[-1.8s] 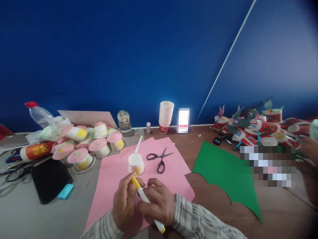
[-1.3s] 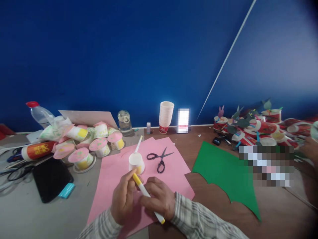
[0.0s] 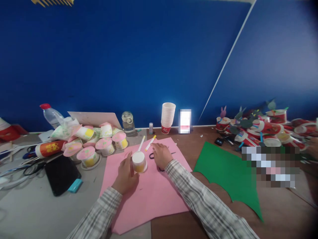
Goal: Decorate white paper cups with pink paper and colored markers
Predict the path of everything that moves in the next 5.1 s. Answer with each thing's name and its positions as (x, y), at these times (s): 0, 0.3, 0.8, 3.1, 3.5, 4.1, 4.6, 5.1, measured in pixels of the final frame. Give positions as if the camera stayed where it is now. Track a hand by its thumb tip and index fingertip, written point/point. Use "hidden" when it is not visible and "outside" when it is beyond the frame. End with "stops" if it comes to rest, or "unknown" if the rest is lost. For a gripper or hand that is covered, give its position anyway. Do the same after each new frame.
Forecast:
black-handled scissors: (160, 159) (160, 159) (160, 159) (157, 152) (145, 159) stops
right hand: (154, 152)/(150, 145) (147, 165)/(144, 155) (150, 163)/(146, 154) (153, 162)/(151, 166) (145, 168)/(141, 157) (144, 169)/(144, 156) (145, 166)/(145, 154) unknown

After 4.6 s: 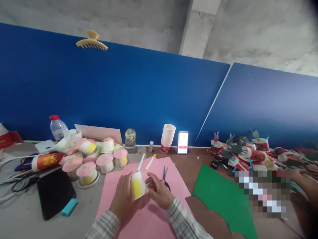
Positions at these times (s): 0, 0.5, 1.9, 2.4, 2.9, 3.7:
white paper cup with yellow patch: (138, 186) (139, 187) (145, 184) stops
white marker with pale yellow cap: (141, 163) hidden (139, 173) (140, 171) (138, 177) (145, 176)
pale yellow marker cap: (144, 157) hidden hidden (151, 166) (151, 167) (151, 169)
left hand: (145, 195)/(135, 172) (142, 199)/(134, 173) (130, 182)/(132, 179) (127, 182)/(126, 168) (134, 185)/(132, 175) (139, 183)/(141, 186)

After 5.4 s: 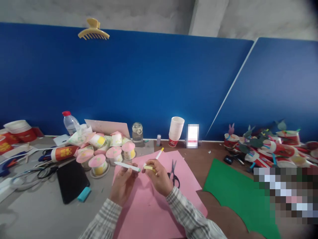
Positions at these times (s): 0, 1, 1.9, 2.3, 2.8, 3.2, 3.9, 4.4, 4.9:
white paper cup with yellow patch: (151, 177) (151, 177) (151, 177) (139, 180) (145, 173) (146, 169) (149, 175) stops
white marker with pale yellow cap: (128, 166) (135, 164) (142, 162) (154, 154) (152, 156) (166, 159) (165, 170) (161, 175) (171, 173)
pale yellow marker cap: (149, 168) (150, 168) (156, 169) (160, 163) (165, 167) (169, 170) (173, 180) (164, 190) (181, 184)
left hand: (132, 168)/(131, 164) (139, 162)/(141, 163) unknown
right hand: (146, 170)/(145, 165) (148, 169)/(146, 167) (149, 168)/(148, 160) (154, 164)/(154, 153) (154, 175)/(148, 165) (160, 170)/(165, 160) (164, 173)/(160, 170) (159, 182)/(154, 175) (168, 173)/(168, 172)

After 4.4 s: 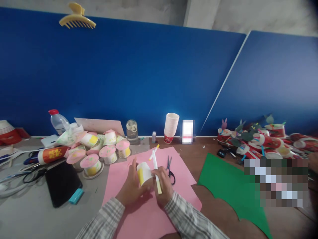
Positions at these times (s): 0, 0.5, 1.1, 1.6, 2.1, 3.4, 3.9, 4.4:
white marker with pale yellow cap: (157, 172) (166, 170) (166, 169) (167, 172) (166, 172) (167, 174) (168, 176) (167, 178)
pale yellow marker cap: (159, 187) (176, 180) (178, 165) (180, 166) (178, 164) (182, 173) (183, 177) (182, 180)
left hand: (149, 187)/(135, 158) (146, 184)/(140, 160) stops
right hand: (154, 180)/(149, 172) (163, 170)/(163, 169) (164, 166)/(163, 170) (159, 174)/(158, 174) (158, 172)/(157, 176) (157, 172)/(155, 175) (157, 174)/(155, 176) (157, 177)/(154, 178)

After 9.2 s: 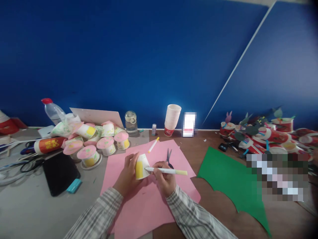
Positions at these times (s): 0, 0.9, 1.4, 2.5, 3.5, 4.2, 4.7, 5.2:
pale yellow marker cap: (181, 173) (181, 172) (182, 171) (183, 167) (182, 167) (184, 166) (182, 168) (181, 170)

